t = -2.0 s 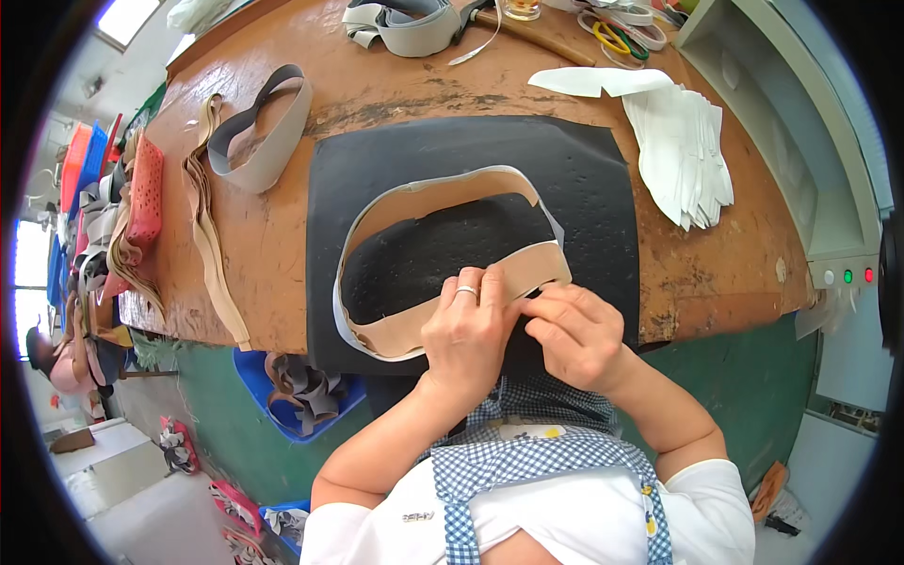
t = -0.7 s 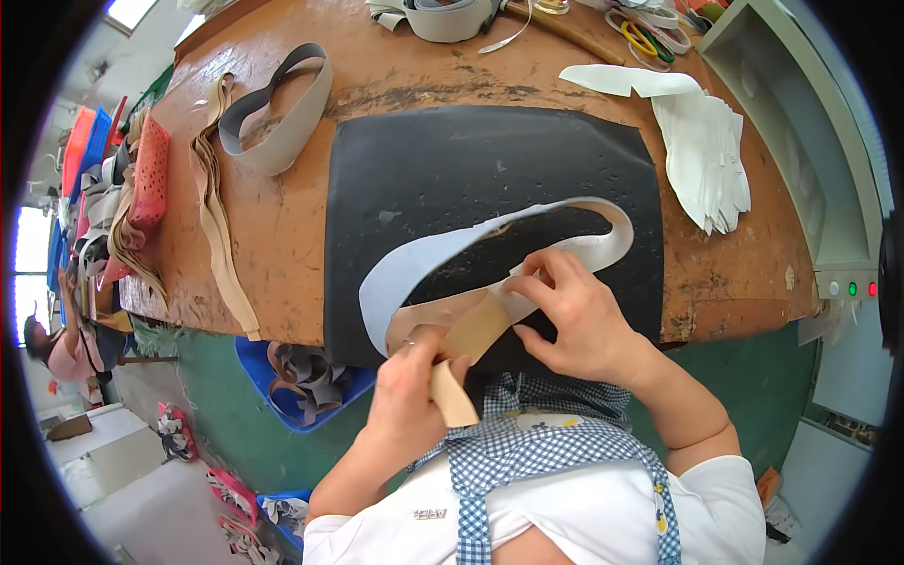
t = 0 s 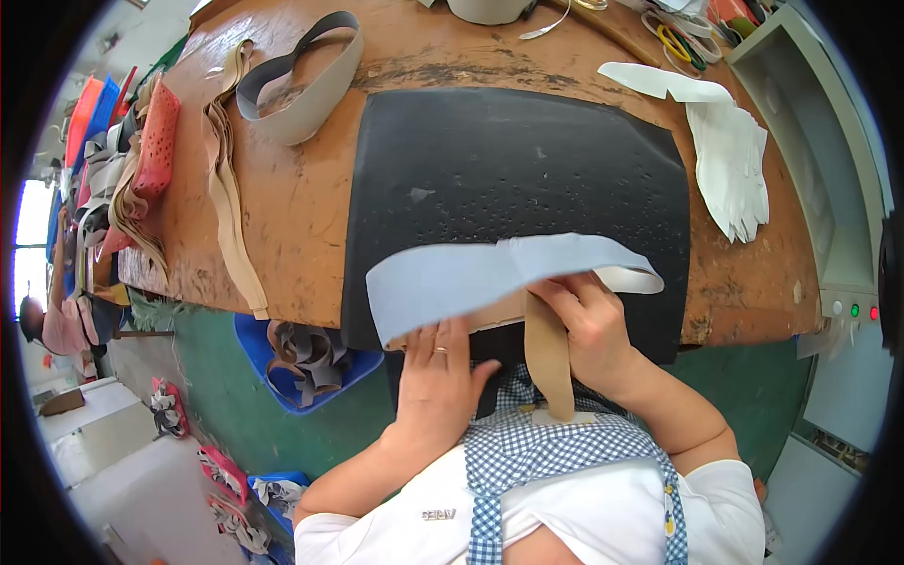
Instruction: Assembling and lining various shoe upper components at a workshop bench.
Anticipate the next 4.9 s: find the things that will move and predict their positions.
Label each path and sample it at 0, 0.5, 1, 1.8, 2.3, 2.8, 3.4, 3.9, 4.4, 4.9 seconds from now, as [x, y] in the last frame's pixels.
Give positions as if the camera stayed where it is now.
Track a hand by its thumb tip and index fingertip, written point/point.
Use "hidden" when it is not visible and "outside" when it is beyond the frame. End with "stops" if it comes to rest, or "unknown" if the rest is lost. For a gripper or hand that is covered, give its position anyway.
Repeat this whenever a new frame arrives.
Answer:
light blue shoe upper loop with tan lining: [501, 282] [502, 276] [507, 280] [507, 287] [511, 276] [517, 279] [527, 277] [539, 274] [553, 266] [554, 263]
left hand: [486, 366]/[457, 307] [505, 379]/[466, 305] [522, 375]/[512, 300] [509, 347]/[520, 309] [516, 337]/[532, 285] [505, 336]/[534, 287] [582, 380]/[566, 285] [585, 379]/[587, 274] [563, 372]/[603, 263] [590, 375]/[625, 268]
right hand: [549, 310]/[538, 279] [543, 290]/[547, 274] [575, 294]/[576, 279] [557, 287]/[561, 271] [564, 280]/[573, 271] [605, 279]/[605, 267] [613, 278]/[617, 269] [624, 277]/[632, 274] [645, 268]/[649, 275] [656, 266]/[658, 268]

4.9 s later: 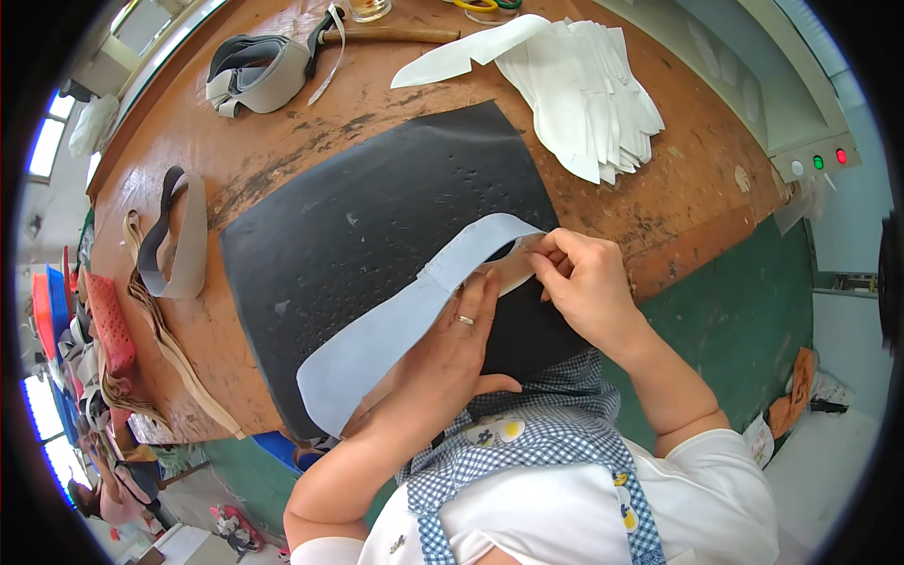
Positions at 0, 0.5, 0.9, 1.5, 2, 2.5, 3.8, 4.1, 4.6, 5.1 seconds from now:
light blue shoe upper loop with tan lining: [421, 308] [424, 304] [414, 309] [388, 304] [409, 356] [351, 368] [429, 286] [431, 279] [434, 280] [422, 290]
left hand: [512, 389]/[494, 279] [521, 386]/[497, 272] [532, 359]/[510, 256] [296, 354]/[252, 337] [309, 291]/[304, 287] [305, 278]/[298, 266] [382, 402]/[357, 396] [366, 397]/[369, 393] [364, 395]/[373, 396] [360, 386]/[367, 407]
right hand: [535, 256]/[539, 255] [532, 249]/[545, 251] [534, 238]/[563, 225] [361, 258]/[377, 242] [345, 263]/[348, 259] [343, 247]/[343, 238] [426, 377]/[402, 363] [422, 388]/[395, 375] [397, 404]/[384, 392] [407, 345]/[401, 338]

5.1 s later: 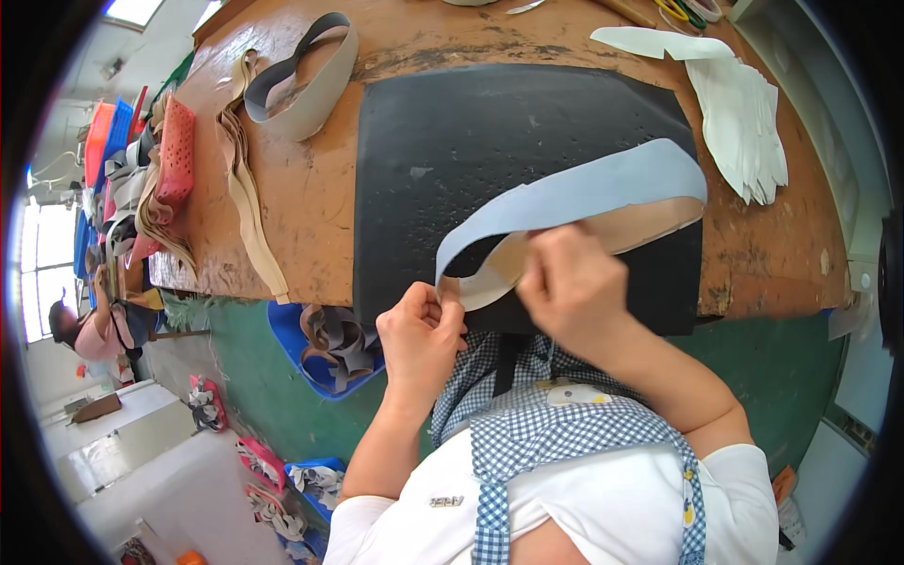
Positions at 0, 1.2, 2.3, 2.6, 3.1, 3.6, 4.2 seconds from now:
light blue shoe upper loop with tan lining: [572, 215] [581, 198] [572, 199] [566, 211] [556, 217] [550, 228] [554, 235]
left hand: [457, 288]/[453, 314] [521, 243]/[520, 239] [527, 252]/[512, 258] [515, 276]/[501, 282] [505, 280]/[492, 287] [487, 291]/[477, 296] [485, 299]/[477, 303]
right hand: [538, 260]/[540, 249] [617, 252]/[602, 229] [556, 294]/[561, 235] [546, 297]/[560, 237] [537, 307]/[540, 243] [524, 326]/[526, 256] [522, 347]/[506, 279]

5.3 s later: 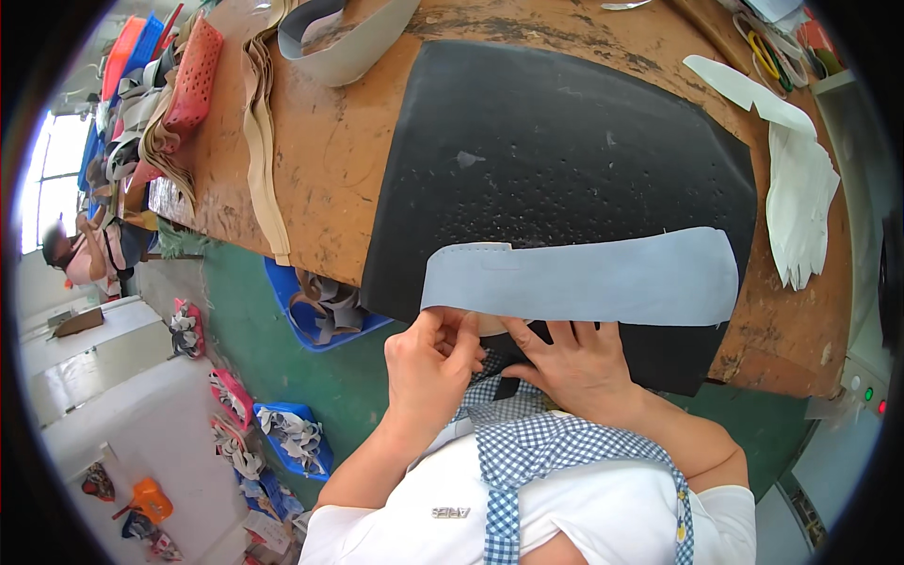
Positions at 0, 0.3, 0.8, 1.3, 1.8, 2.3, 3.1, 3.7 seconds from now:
light blue shoe upper loop with tan lining: [582, 282] [577, 286] [586, 260] [576, 222] [560, 228] [577, 289] [305, 308] hidden
left hand: [475, 318]/[471, 323] [474, 314]/[465, 322] [462, 336]/[451, 336] [443, 330]/[459, 308] [470, 307]/[470, 241] [591, 212]/[584, 201] [256, 287]/[241, 280] [279, 77]/[247, 99]
right hand: [515, 376]/[501, 310] [511, 378]/[489, 315] [522, 369]/[486, 305] [511, 353]/[488, 314] [655, 214]/[657, 183] [623, 206]/[636, 209] [508, 248]/[496, 231] [555, 297]/[545, 276]

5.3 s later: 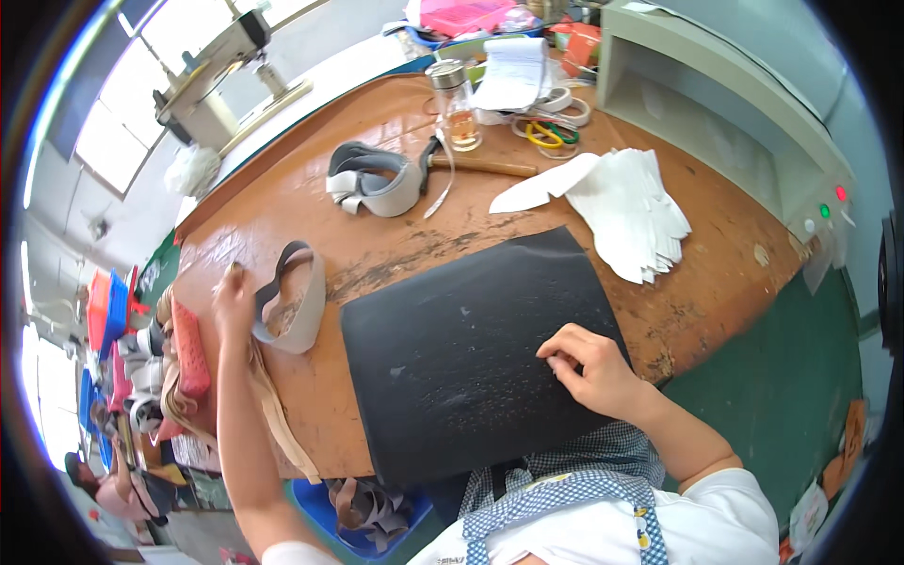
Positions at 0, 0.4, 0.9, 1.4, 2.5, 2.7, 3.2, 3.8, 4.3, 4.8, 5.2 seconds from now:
grey shoe upper loop with blue-grey inside: hidden [370, 179] [324, 143] [448, 336] [459, 354] [454, 349] [442, 343] [446, 347] [494, 338] [507, 328] [438, 318]
grey shoe upper loop with dark inside: hidden [371, 178] [326, 140] [450, 336] [468, 356] [462, 352] [444, 348] [444, 355] [290, 273] [302, 234] [302, 234]
left hand: [246, 281]/[241, 272] [405, 204]/[398, 187] [312, 132]/[311, 130] [442, 401]/[452, 382] [503, 429]/[478, 429] [474, 428]/[458, 431] [426, 408]/[428, 408] [421, 397]/[429, 401] [238, 247]/[250, 244] [398, 281]/[375, 263] [350, 292]/[348, 277]
right hand: [555, 362]/[546, 355] [547, 347]/[543, 346] [538, 345]/[534, 343] [520, 324]/[488, 337] [514, 349]/[492, 342] [518, 353]/[461, 361] [474, 403]/[459, 384] [489, 393]/[473, 391] [593, 320]/[581, 324] [626, 325]/[617, 302] [591, 159]/[602, 158]

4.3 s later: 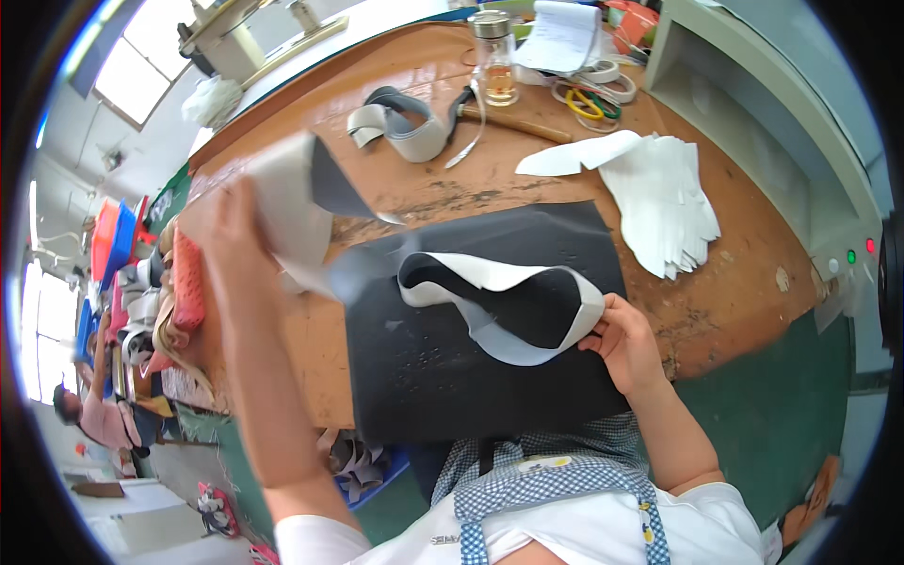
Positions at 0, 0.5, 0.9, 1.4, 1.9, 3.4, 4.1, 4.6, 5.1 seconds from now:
grey shoe upper loop with blue-grey inside: [501, 305] [517, 296] [446, 273] [435, 263] [435, 263] [435, 263] [417, 267] [418, 292] [438, 282]
grey shoe upper loop with dark inside: [297, 209] [317, 171] stops
white notched stiffener piece: [578, 154] [578, 154] [576, 156] [737, 130] [716, 104] hidden hidden hidden hidden
white notched stiffener piece: hidden hidden hidden hidden hidden [602, 296] [548, 355] [515, 348] [520, 326]
left hand: [244, 179]/[258, 177] [410, 230]/[389, 208] [359, 235]/[359, 219] [471, 403]/[479, 391] [479, 413]/[486, 404] [567, 327]/[526, 228] [501, 296]/[467, 251] [417, 343]/[419, 333] [480, 334]/[487, 319]
right hand: [607, 305]/[594, 307] [640, 318]/[635, 292] [632, 138]/[643, 139] [772, 168]/[765, 161] [686, 103]/[688, 104] [652, 203]/[638, 193] [552, 357]/[541, 328] [513, 364]/[498, 336] [518, 339]/[517, 309]

